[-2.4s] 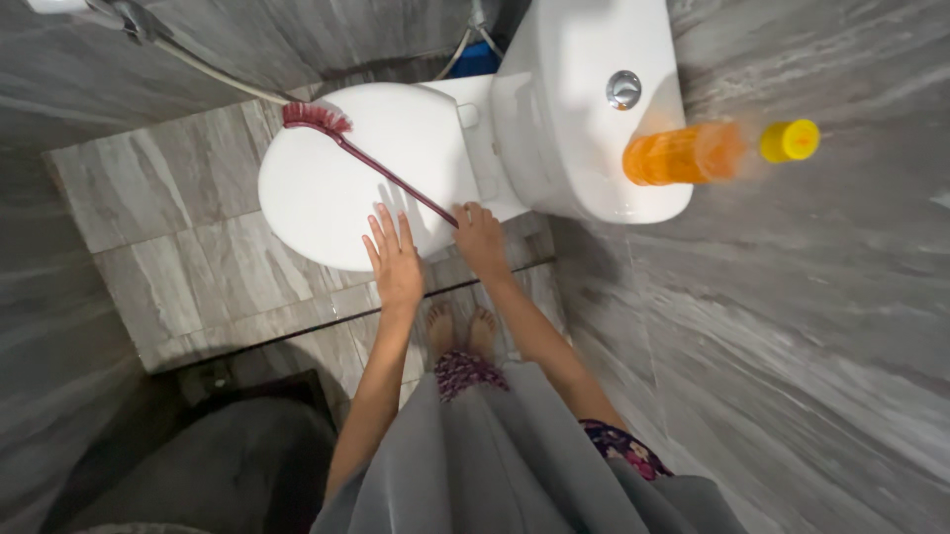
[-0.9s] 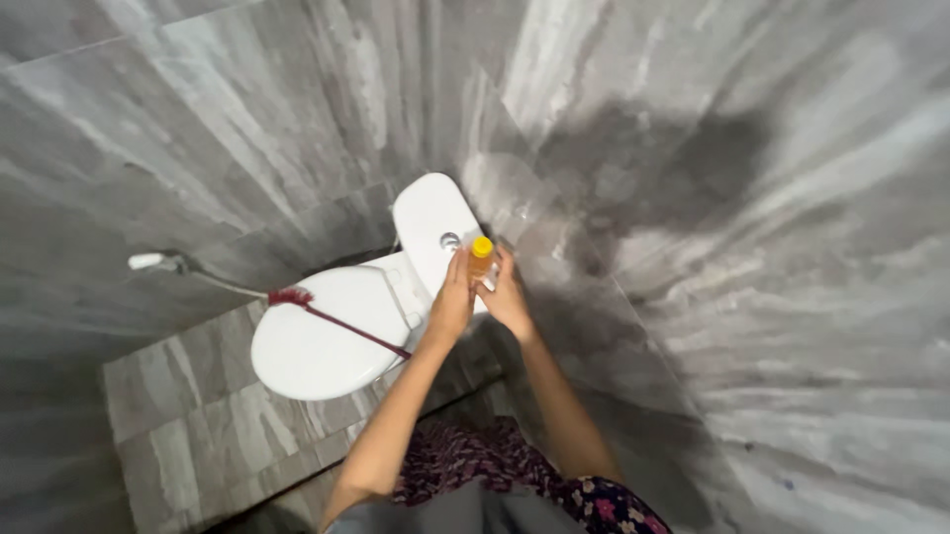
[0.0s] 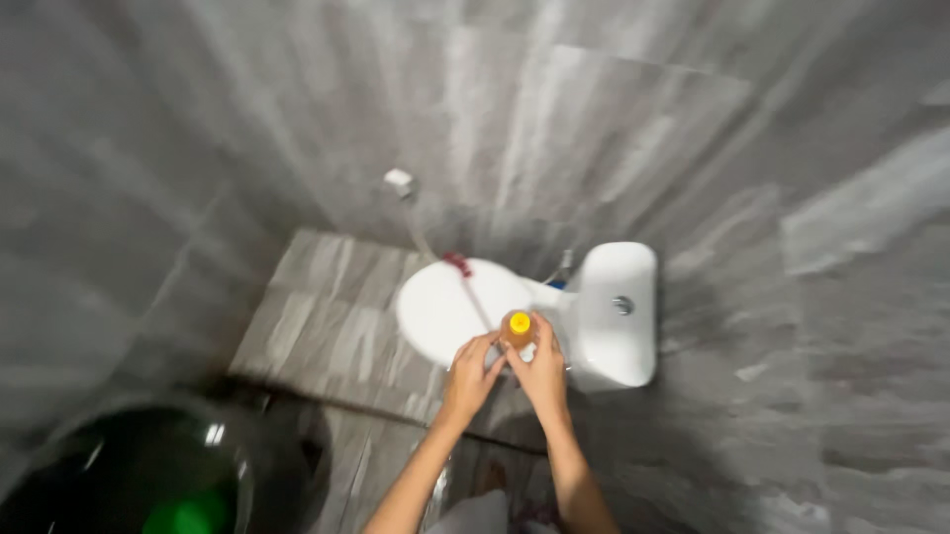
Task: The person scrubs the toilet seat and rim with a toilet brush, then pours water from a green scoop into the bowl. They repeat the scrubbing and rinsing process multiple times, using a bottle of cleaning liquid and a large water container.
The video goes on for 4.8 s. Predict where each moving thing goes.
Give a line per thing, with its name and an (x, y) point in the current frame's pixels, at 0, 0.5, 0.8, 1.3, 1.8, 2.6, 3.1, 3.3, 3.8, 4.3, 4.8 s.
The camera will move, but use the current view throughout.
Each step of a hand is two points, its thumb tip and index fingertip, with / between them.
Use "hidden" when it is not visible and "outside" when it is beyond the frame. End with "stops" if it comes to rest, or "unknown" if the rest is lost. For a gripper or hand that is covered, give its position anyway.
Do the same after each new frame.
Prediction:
orange cleaner bottle with yellow cap: (518, 332) (298, 472) outside outside outside outside outside outside outside stops
green water scoop: (184, 519) (184, 519) (184, 519) (184, 519) (184, 519) (184, 519) (184, 519) (184, 519) (184, 519) (184, 519) (205, 520)
left hand: (502, 357)/(497, 331) (280, 529)/(248, 515) outside outside outside outside outside outside outside outside outside
right hand: (507, 342)/(534, 310) (277, 510)/(283, 458) outside outside outside outside outside outside outside outside outside

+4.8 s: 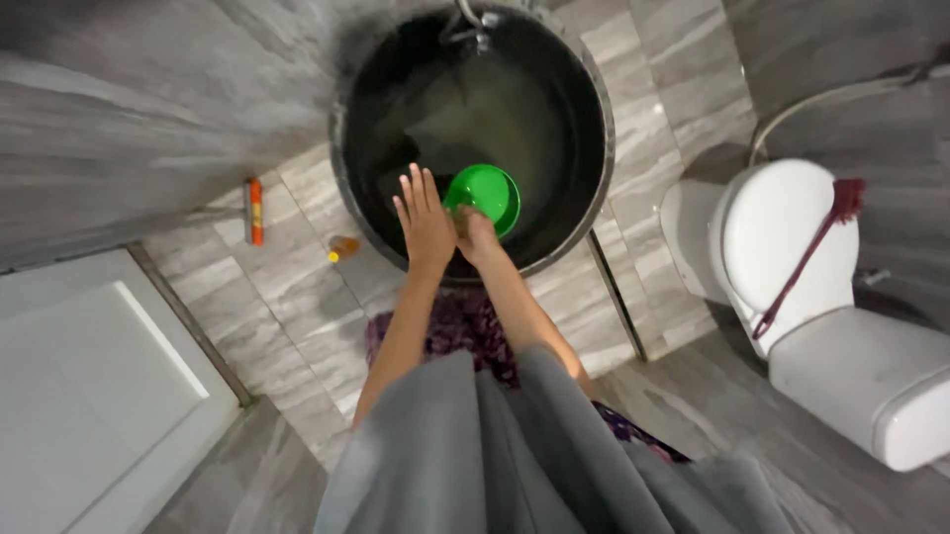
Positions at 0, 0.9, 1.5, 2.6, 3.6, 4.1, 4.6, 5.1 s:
green water scoop: (481, 202) (507, 183) (468, 166) (811, 393) (887, 465) (903, 460) (943, 452) (890, 470)
left hand: (447, 208)/(422, 170) (435, 200)/(423, 160) (429, 191)/(421, 150) (770, 338)/(814, 314) (889, 423)/(943, 407) (903, 402)/(946, 390) (922, 386)/outside (895, 412)/(933, 406)
right hand: (459, 198)/(450, 193) (483, 187)/(494, 189) (487, 183)/(489, 196) (778, 433)/(751, 430) (850, 473)/(836, 467) (869, 464)/(854, 460) (902, 457)/(894, 453) (856, 463)/(850, 459)

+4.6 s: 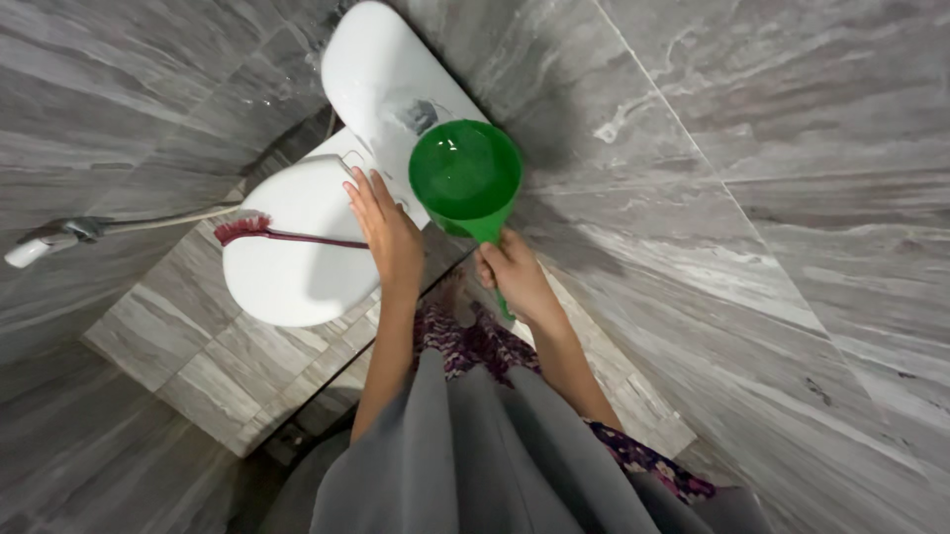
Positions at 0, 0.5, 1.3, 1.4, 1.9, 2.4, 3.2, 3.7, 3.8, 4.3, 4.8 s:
green water scoop: (466, 181) (509, 214) (495, 200) (491, 194) (530, 230) (505, 230) (436, 182) (378, 322) (363, 360) outside outside
left hand: (398, 206)/(374, 172) (439, 218)/(418, 183) (427, 229)/(399, 198) (427, 227)/(399, 196) (452, 222)/(432, 191) (438, 238)/(414, 201) (400, 271)/(362, 230) (426, 370)/(370, 370) (409, 400)/(360, 409) outside outside
right hand: (483, 245)/(482, 247) (506, 277)/(507, 265) (495, 262)/(497, 253) (496, 259)/(496, 254) (523, 282)/(524, 274) (500, 296)/(509, 272) (455, 270)/(458, 242) (435, 379)/(429, 347) (428, 408)/(421, 376) outside outside

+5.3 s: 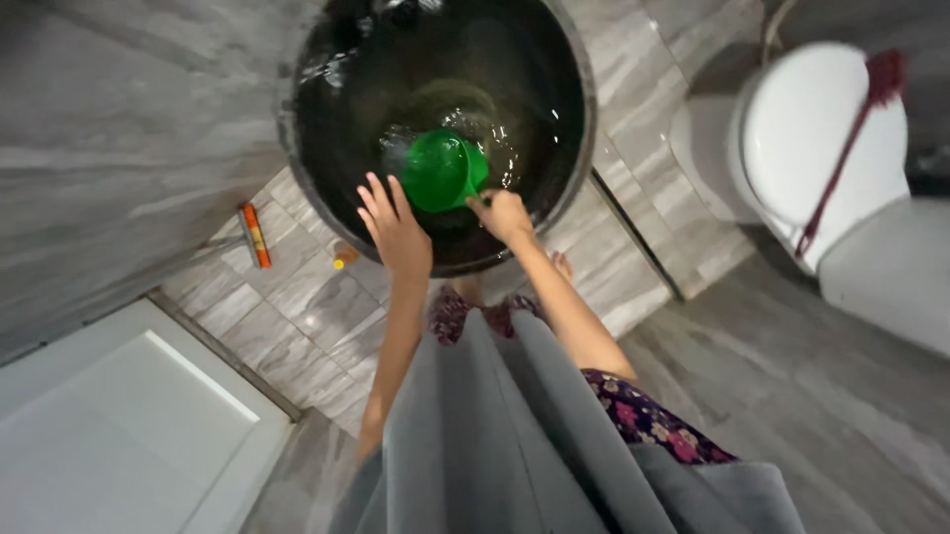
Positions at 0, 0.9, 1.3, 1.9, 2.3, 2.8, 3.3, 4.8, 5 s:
green water scoop: (444, 171) (743, 144) (758, 202) (795, 190) (843, 239) (886, 227) (946, 235) (584, 89) (490, 130)
left hand: (405, 216)/(388, 175) (714, 152)/(748, 87) (752, 164)/(795, 106) (771, 170)/(816, 120) (778, 177)/(825, 129) (830, 214)/(876, 188) (855, 226)/(898, 200) (592, 173)/(578, 118) (502, 198)/(476, 151)
right hand: (466, 198)/(479, 195) (753, 199)/(737, 213) (765, 234)/(743, 248) (795, 227)/(776, 232) (826, 273)/(817, 279) (864, 255)/(860, 259) (911, 254)/(920, 257) (621, 175)/(633, 157) (526, 189)/(536, 170)

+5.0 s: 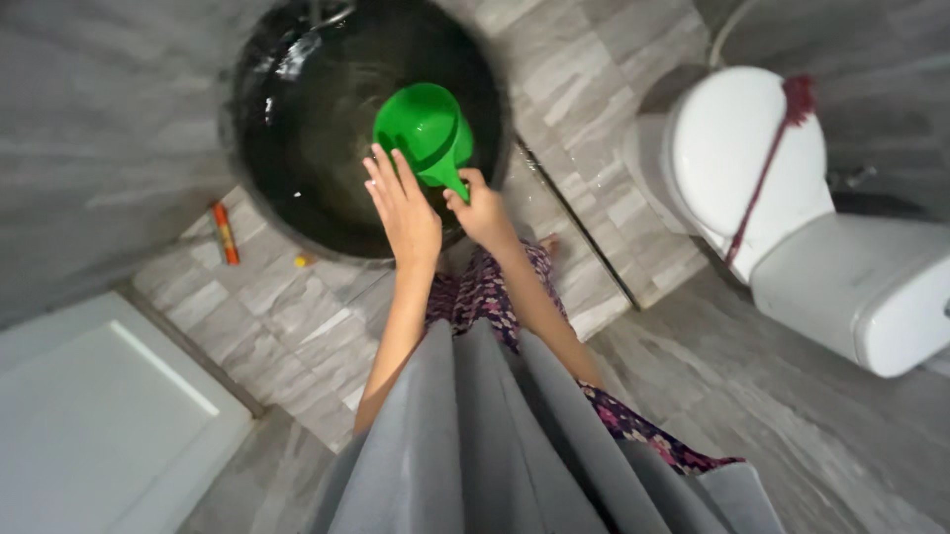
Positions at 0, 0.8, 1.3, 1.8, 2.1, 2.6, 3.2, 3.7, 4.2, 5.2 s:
dark red toilet brush: (766, 169) (766, 169) (766, 169) (766, 169) (761, 174) (727, 184) (840, 202) outside outside outside
green water scoop: (423, 135) (400, 154) (325, 109) stops
left hand: (420, 195)/(392, 150) (399, 230)/(387, 183) (602, 255)/(629, 214) (709, 259)/(726, 230) (711, 247)/(719, 209) (698, 234)/(713, 209) (750, 251)/(781, 220) (857, 316)/(910, 308) (850, 337)/(887, 325) (867, 326)/(908, 320)
right hand: (449, 189)/(460, 172) (438, 211)/(442, 187) (633, 254)/(640, 235) (704, 256)/(715, 246) (698, 246)/(720, 239) (694, 250)/(708, 247) (786, 252)/(770, 254) (886, 335)/(906, 336) (843, 340)/(875, 344) (868, 336)/(901, 351)

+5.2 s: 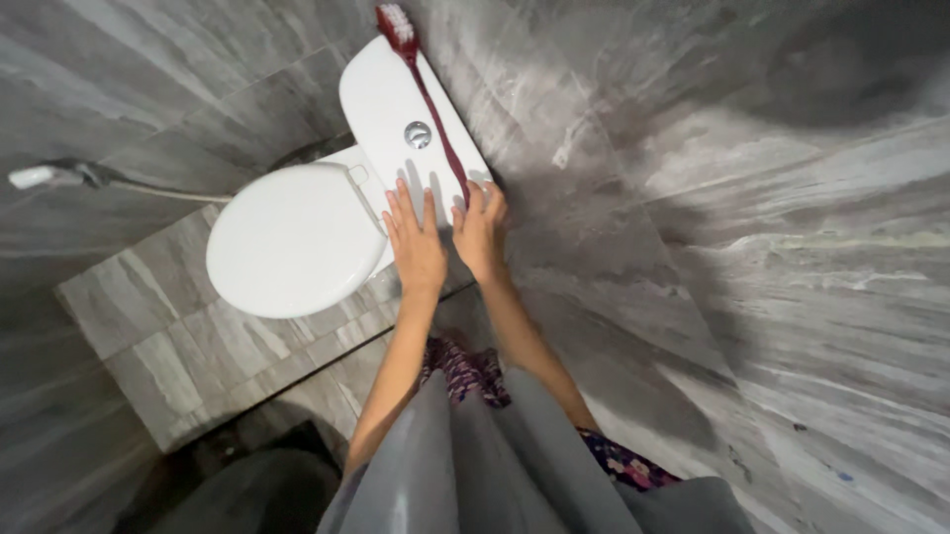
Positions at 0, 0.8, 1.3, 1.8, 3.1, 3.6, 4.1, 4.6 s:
dark red toilet brush: (430, 107) (441, 135) stops
left hand: (430, 226)/(425, 189) (211, 513)/(137, 521) outside outside outside outside outside outside
right hand: (451, 209)/(470, 181) (131, 415)/(121, 395) outside outside outside outside outside outside

